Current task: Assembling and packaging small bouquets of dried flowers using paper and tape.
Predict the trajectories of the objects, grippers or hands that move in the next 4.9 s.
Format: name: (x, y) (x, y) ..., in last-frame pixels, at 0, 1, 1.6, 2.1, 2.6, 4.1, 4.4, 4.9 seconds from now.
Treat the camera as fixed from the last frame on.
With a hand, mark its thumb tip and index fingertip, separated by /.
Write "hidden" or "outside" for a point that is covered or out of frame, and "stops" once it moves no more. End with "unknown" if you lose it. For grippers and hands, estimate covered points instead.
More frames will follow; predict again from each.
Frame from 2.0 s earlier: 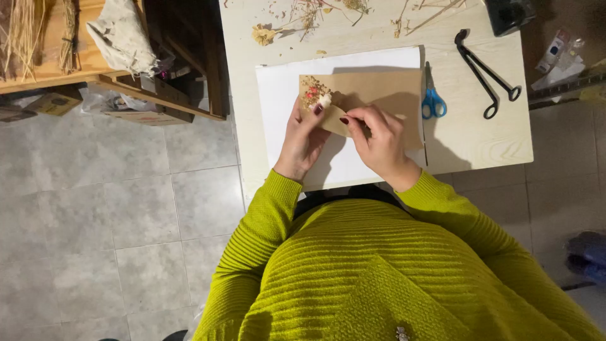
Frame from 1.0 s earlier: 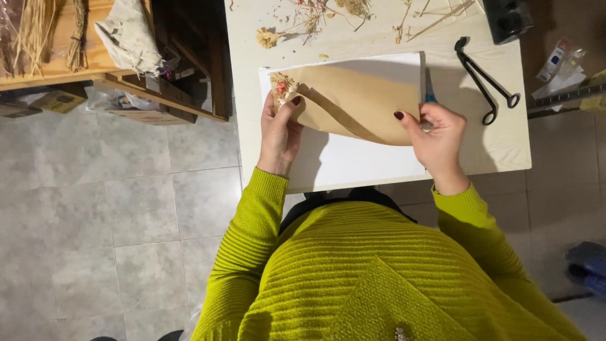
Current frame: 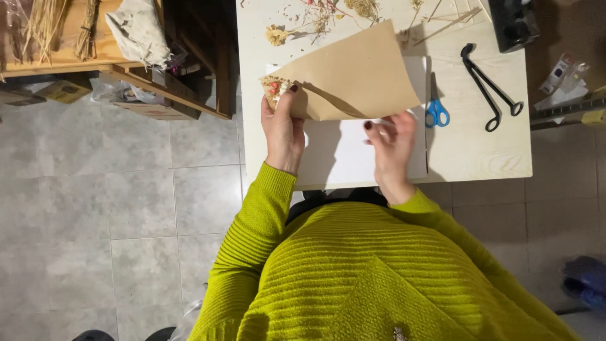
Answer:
small dried bouquet with a white and pink flower: (276, 90) (308, 109) (303, 97) (281, 67) (303, 65) (317, 61) (312, 56) (315, 52)
brown kraft wrapping paper: (348, 78) (363, 104) (364, 101) (377, 85) (371, 123) (374, 100) (383, 100) (359, 117)
left hand: (289, 93)/(280, 84) (344, 117)/(306, 85) (337, 101)/(298, 73) (314, 68)/(284, 47) (329, 60)/(298, 45) (363, 74)/(333, 52) (344, 70)/(319, 49) (327, 66)/(327, 43)
right hand: (370, 126)/(392, 108) (359, 139)/(362, 137) (361, 143)/(367, 131) (391, 132)/(390, 123) (420, 135)/(422, 129) (424, 142)/(427, 130) (425, 129)/(430, 124) (378, 152)/(378, 140)

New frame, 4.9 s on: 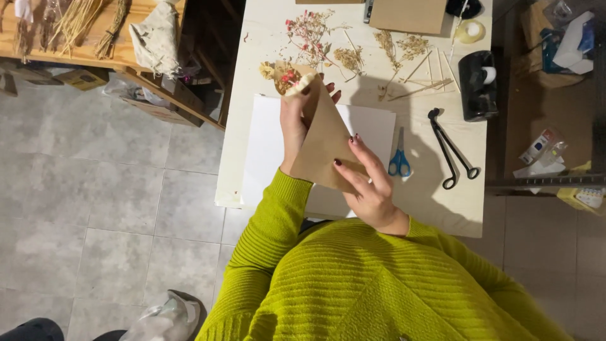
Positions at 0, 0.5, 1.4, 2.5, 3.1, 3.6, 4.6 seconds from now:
small dried bouquet with a white and pink flower: (294, 81) (298, 85) (287, 116) (322, 98) (334, 133) (324, 109) (316, 126)
brown kraft wrapping paper: (324, 142) (332, 122) (328, 153) (345, 131) (357, 153) (343, 137) (344, 146)
left hand: (302, 95)/(306, 76) (336, 108)/(294, 56) (332, 126)/(289, 84) (347, 160)/(335, 107) (335, 162)/(347, 144) (375, 139)/(321, 95) (357, 144)/(339, 117)
right hand: (337, 175)/(336, 163) (354, 168)/(359, 155) (350, 190)/(349, 177) (359, 157)/(365, 146) (347, 169)/(347, 140) (341, 155)/(341, 134) (368, 139)/(369, 138)

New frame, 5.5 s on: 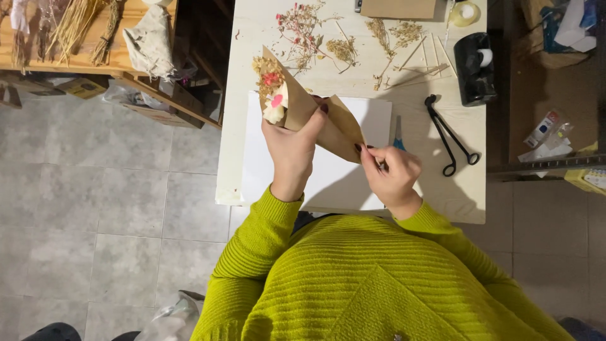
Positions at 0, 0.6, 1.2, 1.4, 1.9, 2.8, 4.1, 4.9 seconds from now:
small dried bouquet with a white and pink flower: (274, 95) (278, 82) (313, 96) (315, 85) (427, 79) (500, 92) (425, 100) (436, 105)
brown kraft wrapping paper: (317, 121) (317, 119) (341, 130) (332, 111) (428, 119) (488, 145) (401, 143) (409, 147)
black tape dispenser: (475, 69) (475, 69) (475, 69) (475, 69) (475, 69) (475, 69) (475, 69) (457, 108)
left hand: (322, 108)/(305, 92) (324, 97)/(307, 84) (348, 117)/(333, 91) (352, 106)/(336, 87) (464, 119)/(453, 109) (514, 140)/(510, 120) (423, 133)/(430, 118) (430, 135)/(434, 118)
right hand: (361, 147)/(373, 154) (341, 175)/(359, 162) (366, 119)/(363, 118) (360, 130)/(365, 126) (432, 179)/(450, 161) (470, 238)/(476, 240) (435, 112)/(434, 114) (456, 141)/(458, 139)

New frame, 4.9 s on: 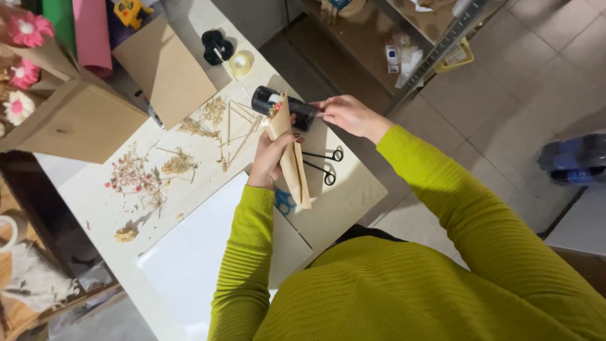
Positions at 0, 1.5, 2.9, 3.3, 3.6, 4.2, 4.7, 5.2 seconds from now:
small dried bouquet with a white and pink flower: (276, 108) (302, 114) (90, 241) (61, 260) (76, 253) (59, 271) (16, 296) (10, 295)
brown kraft wrapping paper: (289, 154) (302, 156) (114, 240) (114, 255) (124, 260) (121, 260) (98, 273) (89, 282)
black tape dispenser: (282, 107) (278, 107) (169, 209) stops
strip of clear tape: hidden hidden hidden (168, 208) (162, 216) (176, 206) (206, 208) (186, 265)
left hand: (291, 135)/(288, 115) (312, 144)/(308, 120) (122, 218)/(111, 223) (119, 250)/(100, 226) (139, 247)/(113, 235) (128, 256)/(102, 250) (88, 269)/(31, 254) (79, 271)/(37, 249)
right hand: (324, 111)/(322, 110) (314, 119)/(319, 117) (187, 251)/(160, 246) (180, 256)/(163, 222) (174, 265)/(156, 229) (186, 255)/(177, 212) (206, 254)/(199, 217) (195, 262)/(192, 275)

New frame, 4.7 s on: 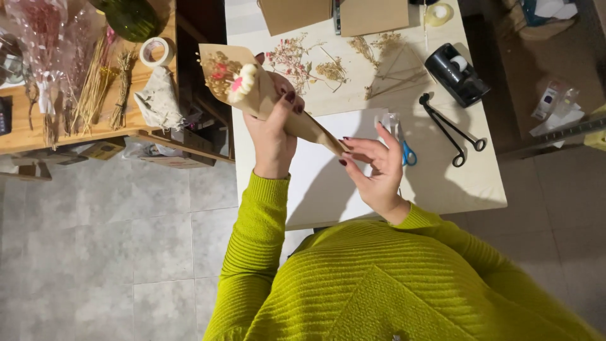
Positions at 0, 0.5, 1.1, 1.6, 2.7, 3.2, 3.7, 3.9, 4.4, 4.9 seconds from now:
small dried bouquet with a white and pink flower: (233, 81) (226, 78) (218, 89) (226, 140) (249, 169) (234, 153) (240, 149) (245, 143) (267, 116) (314, 104)
brown kraft wrapping paper: (279, 111) (277, 110) (271, 114) (277, 143) (291, 161) (282, 152) (287, 153) (288, 150) (305, 140) (330, 136)
strip of clear tape: (386, 120) (349, 151) (378, 150) (348, 148) (339, 159) hidden hidden hidden hidden hidden
left hand: (289, 99)/(261, 59) (282, 96)/(257, 61) (283, 107)/(253, 56) (311, 148)/(270, 96) (326, 158)/(290, 121) (314, 146)/(266, 98) (323, 145)/(273, 100) (321, 146)/(277, 88) (324, 145)/(303, 83) (354, 131)/(306, 95)
right hand: (346, 160)/(378, 123) (346, 157)/(360, 159) (375, 160)/(382, 140) (361, 155)/(365, 166) (341, 173)/(352, 185) (322, 185)/(318, 187) (329, 171)/(344, 149) (328, 168)/(338, 148) (332, 165)/(339, 164) (333, 168)/(335, 161)

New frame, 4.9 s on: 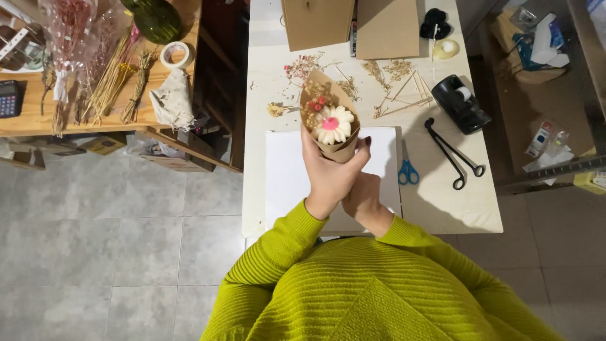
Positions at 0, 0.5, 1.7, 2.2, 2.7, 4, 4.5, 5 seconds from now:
small dried bouquet with a white and pink flower: (328, 118) (361, 129) (466, 15) outside outside hidden hidden hidden
brown kraft wrapping paper: (339, 150) (355, 162) (424, 46) outside outside hidden hidden hidden
left hand: (365, 144)/(324, 107) (375, 174)/(362, 134) (347, 96)/(344, 51) outside outside (316, 179)/(317, 174) (307, 205)/(307, 201) (299, 220)/(299, 216)
right hand: (337, 182)/(340, 176) (365, 176)/(362, 138) (434, 58)/outside outside outside unknown

